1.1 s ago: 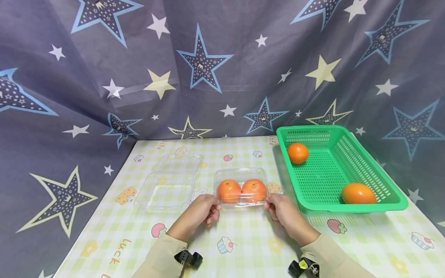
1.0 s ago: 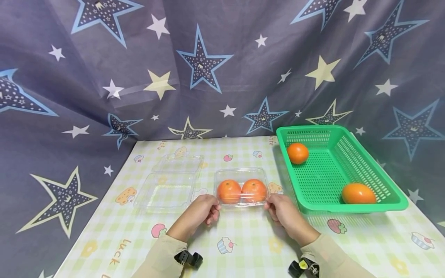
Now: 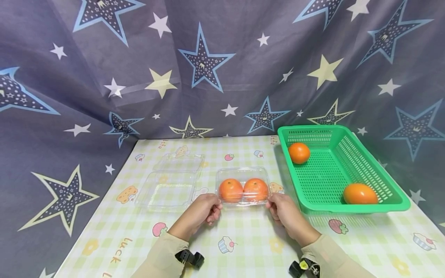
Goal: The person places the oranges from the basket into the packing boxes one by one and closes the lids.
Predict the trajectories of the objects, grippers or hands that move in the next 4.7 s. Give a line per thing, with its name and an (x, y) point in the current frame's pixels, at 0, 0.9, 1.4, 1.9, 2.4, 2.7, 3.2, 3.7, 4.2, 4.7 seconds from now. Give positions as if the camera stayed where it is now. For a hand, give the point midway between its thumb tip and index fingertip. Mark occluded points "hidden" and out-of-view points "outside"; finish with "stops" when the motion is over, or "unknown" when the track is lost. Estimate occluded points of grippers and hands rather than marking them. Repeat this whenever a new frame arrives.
closed clear plastic box with two oranges: (243, 188) (250, 183) stops
open clear plastic box: (172, 183) (172, 183) (172, 183) (172, 183) (172, 183) (173, 183) (176, 182) (179, 181) stops
left hand: (215, 204) (219, 205) (217, 204) (182, 191) (147, 184) (141, 184) (145, 189) (154, 194) stops
right hand: (262, 202) (268, 195) (270, 193) (268, 193) (270, 195) (271, 200) (260, 206) (261, 188) (274, 152) (283, 134)

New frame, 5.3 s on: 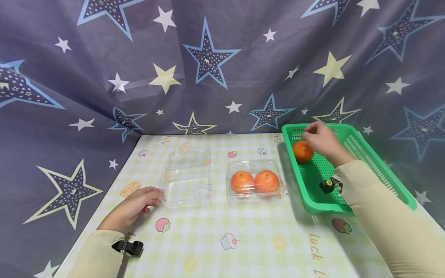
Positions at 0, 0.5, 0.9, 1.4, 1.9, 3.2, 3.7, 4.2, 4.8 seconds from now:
orange: (303, 151) (303, 151) (303, 152) (305, 154) (307, 157) (312, 147) (313, 144) (316, 139) (310, 137)
right hand: (296, 132) (298, 138) (296, 147) (298, 153) (295, 151) (301, 142) (301, 139) (307, 133) (304, 132)

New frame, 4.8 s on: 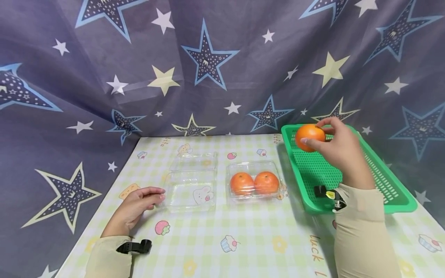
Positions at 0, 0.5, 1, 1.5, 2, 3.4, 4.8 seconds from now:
orange: (310, 137) (296, 137) (270, 146) (254, 152) (240, 163) (212, 186) (202, 196)
right hand: (303, 133) (289, 134) (262, 145) (245, 153) (232, 164) (205, 189) (194, 198)

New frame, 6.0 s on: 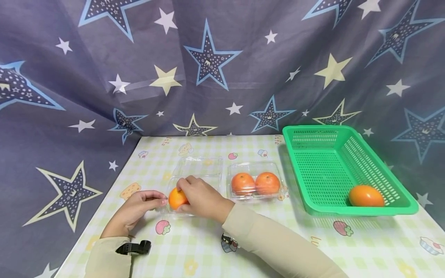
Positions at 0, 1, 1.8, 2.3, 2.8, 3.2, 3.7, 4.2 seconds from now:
open clear plastic box: (197, 176) (197, 175) (196, 187) stops
right hand: (174, 199) (181, 191) (209, 176) (228, 170) (253, 160) (278, 157) (303, 165) (320, 177)

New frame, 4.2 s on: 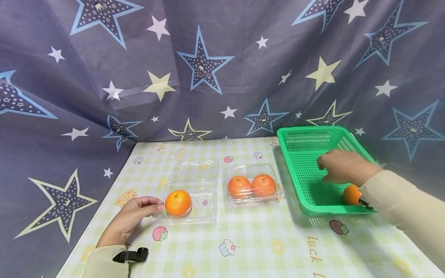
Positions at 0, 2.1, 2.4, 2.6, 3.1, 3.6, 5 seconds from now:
orange: (353, 195) (353, 196) (352, 192) (351, 188) (344, 177) (340, 164) (308, 151)
right hand: (315, 177) (349, 194) (343, 191) (340, 189) (330, 178) (329, 161) (305, 148)

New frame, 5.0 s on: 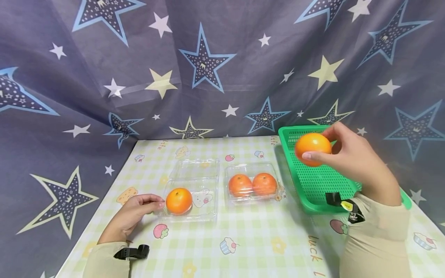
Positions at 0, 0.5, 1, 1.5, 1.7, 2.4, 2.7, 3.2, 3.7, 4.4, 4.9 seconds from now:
orange: (313, 149) (302, 148) (269, 155) (251, 161) (243, 165) (224, 174) (217, 179) (209, 187) (204, 193) (201, 196) (201, 196)
right hand: (307, 147) (293, 146) (262, 153) (243, 162) (235, 166) (217, 177) (211, 183) (204, 191) (199, 197) stops

